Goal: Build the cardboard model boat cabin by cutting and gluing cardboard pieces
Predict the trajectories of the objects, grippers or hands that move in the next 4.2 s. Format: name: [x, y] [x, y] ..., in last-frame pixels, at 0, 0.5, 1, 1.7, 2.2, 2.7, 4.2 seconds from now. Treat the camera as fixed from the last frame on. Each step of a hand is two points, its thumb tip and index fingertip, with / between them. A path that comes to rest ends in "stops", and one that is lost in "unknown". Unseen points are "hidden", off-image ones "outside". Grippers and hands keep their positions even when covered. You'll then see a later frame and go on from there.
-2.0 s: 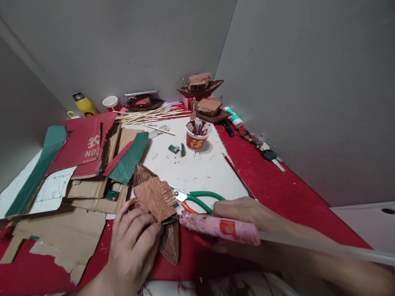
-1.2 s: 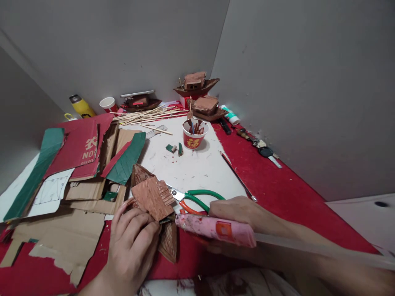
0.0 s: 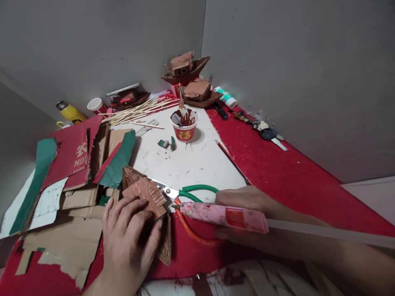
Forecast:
pink hot glue gun: [225, 216] [225, 217] [226, 219] [241, 211] [242, 152] [243, 175] [243, 175]
cardboard model boat with cabin and side awnings: [147, 206] [146, 205] [145, 205] [144, 210] [144, 210] [144, 210] [109, 222]
scissors with green and orange handles: [178, 197] [178, 197] [178, 197] [178, 197] [178, 197] [178, 197] [170, 213]
left hand: [154, 218]/[154, 216] [155, 218]/[155, 216] [155, 219]/[156, 219] [126, 233]/[124, 227] unknown
right hand: [210, 228]/[234, 227] [212, 234]/[234, 226] [217, 236]/[234, 228] [227, 225]/[235, 221] [247, 159]/[250, 154] [185, 255]/[188, 246] [164, 289]/[145, 263]

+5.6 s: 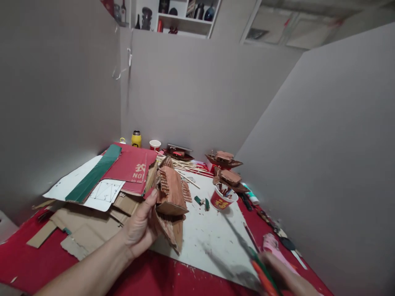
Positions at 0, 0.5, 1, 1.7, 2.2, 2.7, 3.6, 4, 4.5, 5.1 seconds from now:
cardboard model boat with cabin and side awnings: [170, 200] [169, 202] [171, 205] [172, 207] [171, 209] [171, 209] [150, 188] [163, 201] [165, 205] [167, 209]
scissors with green and orange handles: hidden [232, 238] [220, 226] [219, 222] [220, 221] [222, 222] [199, 249] [193, 240] [193, 240] hidden
left hand: [158, 190]/[171, 187] [157, 196]/[166, 189] [160, 192]/[171, 190] [162, 195]/[175, 195] [164, 195]/[176, 197] [165, 196]/[176, 196] [136, 179]/[152, 178] [155, 189]/[172, 192] [160, 192]/[175, 191] [160, 195]/[171, 190]

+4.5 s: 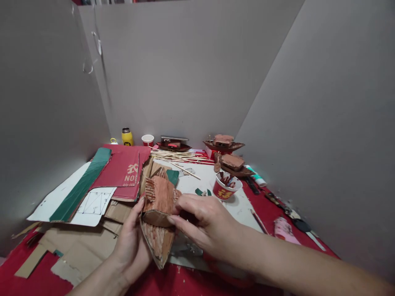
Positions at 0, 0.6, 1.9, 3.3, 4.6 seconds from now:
cardboard model boat with cabin and side awnings: [159, 210] [163, 213] [160, 212] [150, 211] [150, 198]
scissors with green and orange handles: [193, 249] hidden hidden [202, 248] hidden
left hand: [150, 199]/[166, 195] [152, 201]/[164, 193] [151, 203]/[163, 198] [133, 207]/[150, 204] [144, 214]/[147, 199]
right hand: [172, 216]/[182, 226] [161, 220]/[155, 180] [166, 210]/[167, 217] [225, 238]/[223, 242] unknown

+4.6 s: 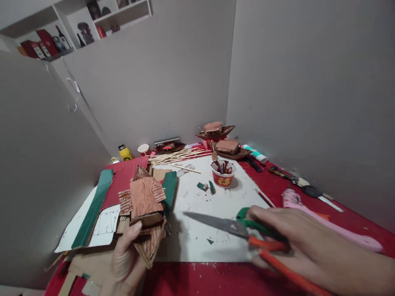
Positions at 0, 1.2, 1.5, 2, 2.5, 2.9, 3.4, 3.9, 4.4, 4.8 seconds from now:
cardboard model boat with cabin and side awnings: [145, 209] [152, 210] [152, 210] [153, 212] [138, 208] [147, 211] [161, 218] [156, 213] [187, 233] [210, 232]
scissors with green and orange handles: hidden [205, 216] [206, 217] [208, 221] [234, 239] [214, 252] [273, 248] stops
left hand: [143, 224]/[143, 210] [144, 219]/[147, 212] [144, 219]/[148, 211] [141, 222]/[150, 211] [127, 219]/[133, 199] [136, 223]/[143, 209] [155, 232]/[160, 212] [145, 220]/[153, 211] [169, 238]/[177, 227] [178, 247]/[174, 226]

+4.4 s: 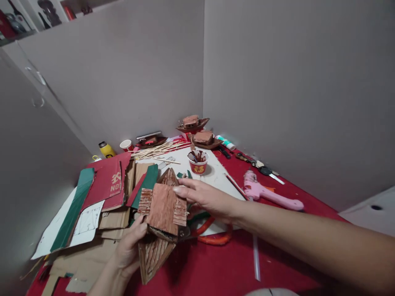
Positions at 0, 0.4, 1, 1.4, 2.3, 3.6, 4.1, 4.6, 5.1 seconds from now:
pink hot glue gun: [262, 192] [262, 192] [262, 192] [262, 192] [262, 192] [261, 189] [267, 184] [263, 214] [256, 262]
cardboard model boat with cabin and side awnings: [162, 218] [182, 214] [184, 230] [184, 226] [189, 216] [179, 217] [174, 212] [176, 214] [177, 216]
left hand: [147, 225]/[155, 214] [153, 231]/[151, 214] [182, 246]/[187, 250] [184, 243]/[192, 243] [170, 219]/[179, 210] [164, 215]/[179, 210] [164, 213]/[170, 208] [167, 212]/[172, 211] [169, 214]/[172, 211]
right hand: [172, 188]/[168, 188] [189, 190]/[186, 189] [186, 205]/[184, 206] [188, 203]/[186, 202] [195, 192]/[194, 192] [277, 195]/[264, 181] [278, 195]/[274, 186] unknown

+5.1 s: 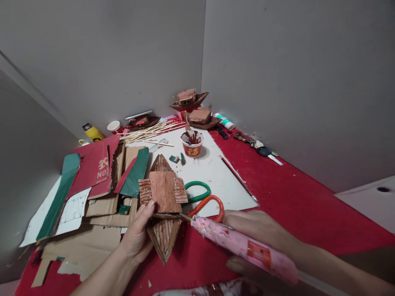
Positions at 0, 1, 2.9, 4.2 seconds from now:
pink hot glue gun: [242, 246] [233, 247] [266, 182] [266, 182]
left hand: [155, 203]/[160, 198] [160, 205]/[163, 198] [156, 201]/[161, 197] [164, 206]/[165, 192]
right hand: [225, 260]/[227, 244] [205, 263]/[221, 243] [246, 196]/[240, 177] [177, 220]/[163, 178]

